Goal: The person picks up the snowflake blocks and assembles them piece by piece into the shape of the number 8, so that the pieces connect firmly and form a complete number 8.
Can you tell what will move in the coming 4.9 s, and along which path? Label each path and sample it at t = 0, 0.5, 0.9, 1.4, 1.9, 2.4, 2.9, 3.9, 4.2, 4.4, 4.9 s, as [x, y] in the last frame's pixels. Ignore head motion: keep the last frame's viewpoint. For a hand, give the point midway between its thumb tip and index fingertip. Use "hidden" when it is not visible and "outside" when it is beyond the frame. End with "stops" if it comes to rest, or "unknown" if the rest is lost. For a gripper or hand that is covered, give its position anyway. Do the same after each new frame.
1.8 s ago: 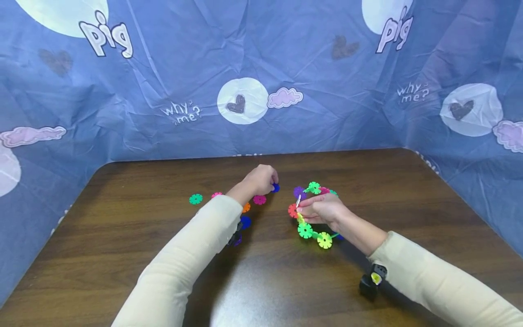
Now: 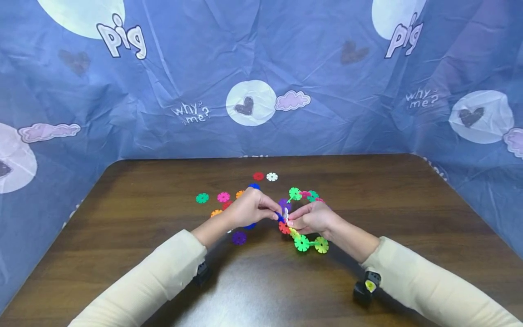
multicolored snowflake block ring assembly: [307, 223] [308, 220] [312, 218] [314, 217] [314, 217] [312, 218] [312, 219] [304, 248] stops
blue snowflake block: [280, 218] [279, 210] [285, 207] [286, 206] [286, 206] [284, 208] [283, 212] [281, 220] [282, 217] stops
pink snowflake block: [265, 201] [265, 201] [265, 201] [266, 201] [269, 200] [276, 201] [276, 205] [282, 210] [281, 207] stops
left hand: [278, 213] [275, 201] [264, 195] [265, 200] [268, 196] [276, 196] [275, 200] [279, 204] [279, 202] [277, 200] [272, 170]
right hand: [283, 219] [284, 213] [288, 211] [290, 210] [290, 211] [288, 211] [286, 213] [287, 200] [282, 206] stops

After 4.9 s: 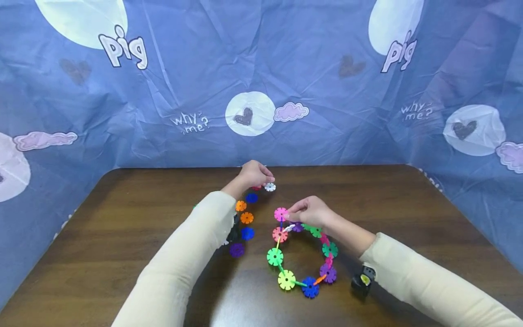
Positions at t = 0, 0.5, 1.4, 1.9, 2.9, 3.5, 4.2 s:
multicolored snowflake block ring assembly: [302, 258] [303, 258] [301, 260] [301, 262] [322, 253] stops
blue snowflake block: [281, 224] [282, 224] [279, 228] [278, 230] [290, 237] stops
pink snowflake block: [281, 214] [282, 214] [280, 217] [278, 220] [283, 229] stops
white snowflake block: [270, 187] [274, 188] [268, 211] [270, 214] [275, 227] stops
left hand: [271, 179] [269, 187] [265, 206] [267, 210] [273, 225] [263, 195] [256, 187]

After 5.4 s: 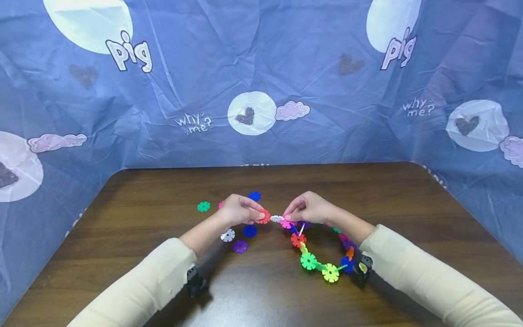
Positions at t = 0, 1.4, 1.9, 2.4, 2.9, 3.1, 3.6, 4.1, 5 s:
multicolored snowflake block ring assembly: [324, 249] [317, 254] [326, 257] [328, 257] [328, 257] [328, 258] [329, 258] [330, 260] [325, 256]
white snowflake block: [277, 219] [281, 211] [288, 215] [289, 214] [289, 215] [289, 215] [287, 218] [287, 219] [285, 213]
red snowflake block: [264, 217] [271, 206] [278, 210] [280, 210] [280, 211] [280, 212] [279, 214] [277, 215] [277, 209]
purple snowflake block: [239, 246] [239, 246] [239, 246] [239, 246] [239, 246] [241, 245] [248, 241] [267, 217] [269, 206]
left hand: [262, 212] [268, 205] [274, 208] [260, 211] [243, 239] [240, 241] [246, 237] [264, 214] [267, 204]
right hand: [282, 216] [286, 211] [280, 204] [279, 205] [278, 207] [279, 207] [278, 209] [277, 210] [278, 205]

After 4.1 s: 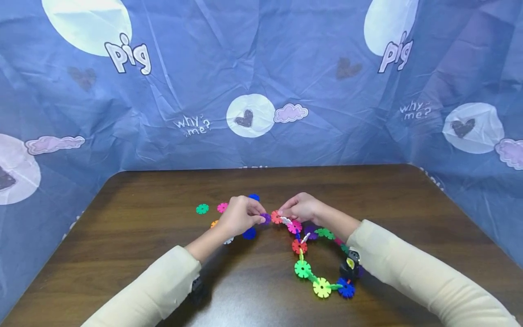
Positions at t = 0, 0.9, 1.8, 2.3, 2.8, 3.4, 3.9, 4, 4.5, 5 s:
multicolored snowflake block ring assembly: [328, 262] [324, 258] [310, 269] [312, 275] [313, 279] stops
blue snowflake block: [298, 236] [293, 233] [288, 238] [290, 242] [291, 246] [292, 249] stops
pink snowflake block: [295, 227] [291, 223] [291, 228] [292, 232] [294, 237] stops
white snowflake block: [286, 221] [284, 215] [286, 219] [288, 223] [289, 227] [289, 229] stops
purple snowflake block: [266, 219] [268, 208] [273, 206] [275, 210] [275, 214] [274, 218] stops
blue snowflake block: [249, 233] [249, 233] [249, 233] [249, 233] [249, 233] [255, 235] [261, 218] stops
left hand: [263, 215] [266, 206] [271, 204] [270, 206] [250, 225] [252, 227] [258, 211] stops

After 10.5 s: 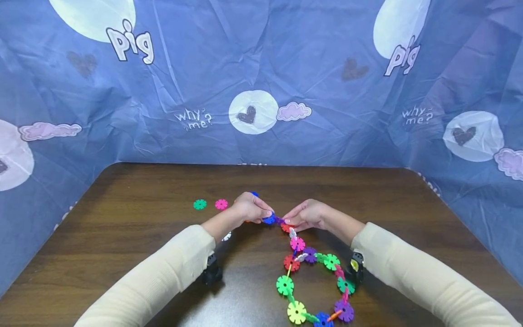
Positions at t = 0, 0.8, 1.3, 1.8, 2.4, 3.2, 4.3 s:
multicolored snowflake block ring assembly: [315, 287] [322, 283] [296, 282] [292, 280] [297, 282] [296, 282] [297, 289]
blue snowflake block: [295, 254] [297, 250] [282, 246] [289, 242] [293, 244] [293, 243] [290, 250]
pink snowflake block: [297, 244] [298, 240] [288, 237] [296, 237] [300, 237] [301, 238] [297, 244]
red snowflake block: [287, 226] [285, 223] [285, 217] [293, 216] [297, 218] [299, 220] [297, 224]
purple snowflake block: [279, 221] [279, 217] [280, 211] [287, 211] [290, 212] [292, 213] [291, 218]
blue snowflake block: [269, 218] [271, 215] [274, 205] [279, 207] [283, 207] [285, 210] [284, 213]
orange snowflake block: hidden [250, 218] [250, 218] [250, 218] [250, 218] [266, 209] [276, 208]
left hand: [270, 211] [270, 206] [271, 200] [275, 203] [258, 205] [264, 206] [273, 208]
right hand: [280, 219] [280, 215] [282, 211] [280, 202] [279, 202] [281, 203] [280, 206]

